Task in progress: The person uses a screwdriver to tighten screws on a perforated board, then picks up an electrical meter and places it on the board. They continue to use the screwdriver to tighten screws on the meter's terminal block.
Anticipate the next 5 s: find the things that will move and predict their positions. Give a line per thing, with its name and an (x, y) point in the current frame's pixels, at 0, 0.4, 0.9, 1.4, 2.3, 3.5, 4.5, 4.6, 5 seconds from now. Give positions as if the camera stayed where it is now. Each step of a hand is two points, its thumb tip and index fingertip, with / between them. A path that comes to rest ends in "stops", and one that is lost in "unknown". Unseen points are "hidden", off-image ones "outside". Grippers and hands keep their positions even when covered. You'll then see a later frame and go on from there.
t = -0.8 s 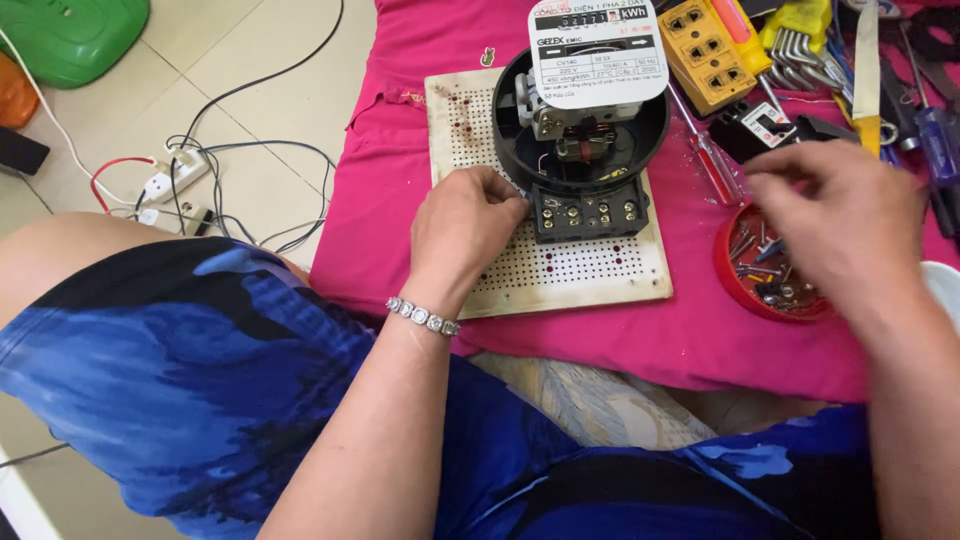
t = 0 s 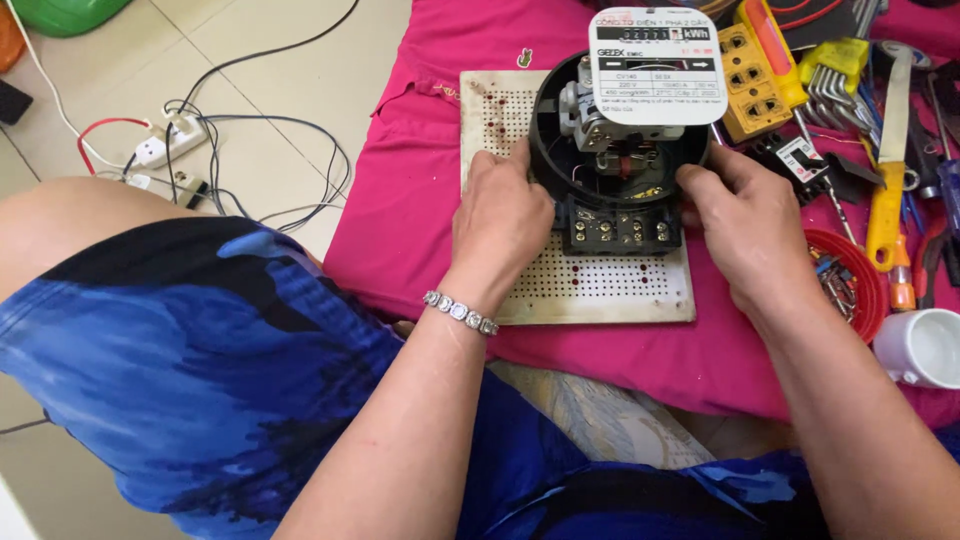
small blue plastic stick: hidden hidden hidden (800, 275) (792, 276) (793, 276) (842, 299) (861, 294) (861, 294)
left hand: (525, 184)/(527, 150) (522, 191)/(520, 140) (532, 192)/(521, 140) (546, 220)/(509, 152) stops
right hand: (691, 175)/(681, 147) (691, 174)/(677, 150) (712, 167)/(698, 150) (832, 242)/(832, 231) (836, 274)/(823, 259) (837, 258)/(830, 242) (850, 271)/(817, 266) (864, 269)/(832, 262) (820, 273)/(814, 262)

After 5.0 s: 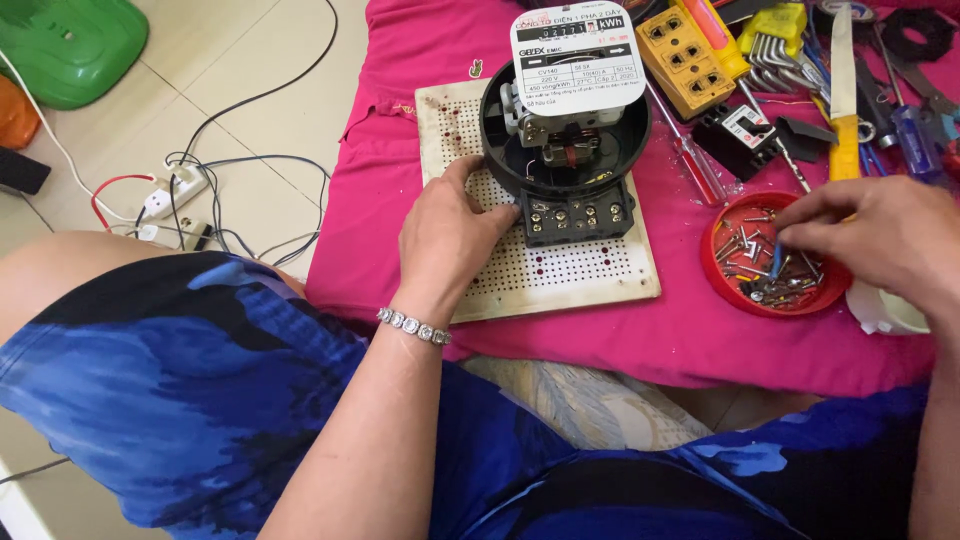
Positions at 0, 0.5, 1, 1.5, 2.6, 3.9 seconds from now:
small metal screw: hidden (767, 239) (761, 199) (636, 195) stops
right hand: (796, 241)/(790, 230) (788, 247)/(785, 237) (780, 202)/(779, 190) (651, 198)/(655, 187) (647, 207)/(646, 193) (654, 198)/(657, 170)

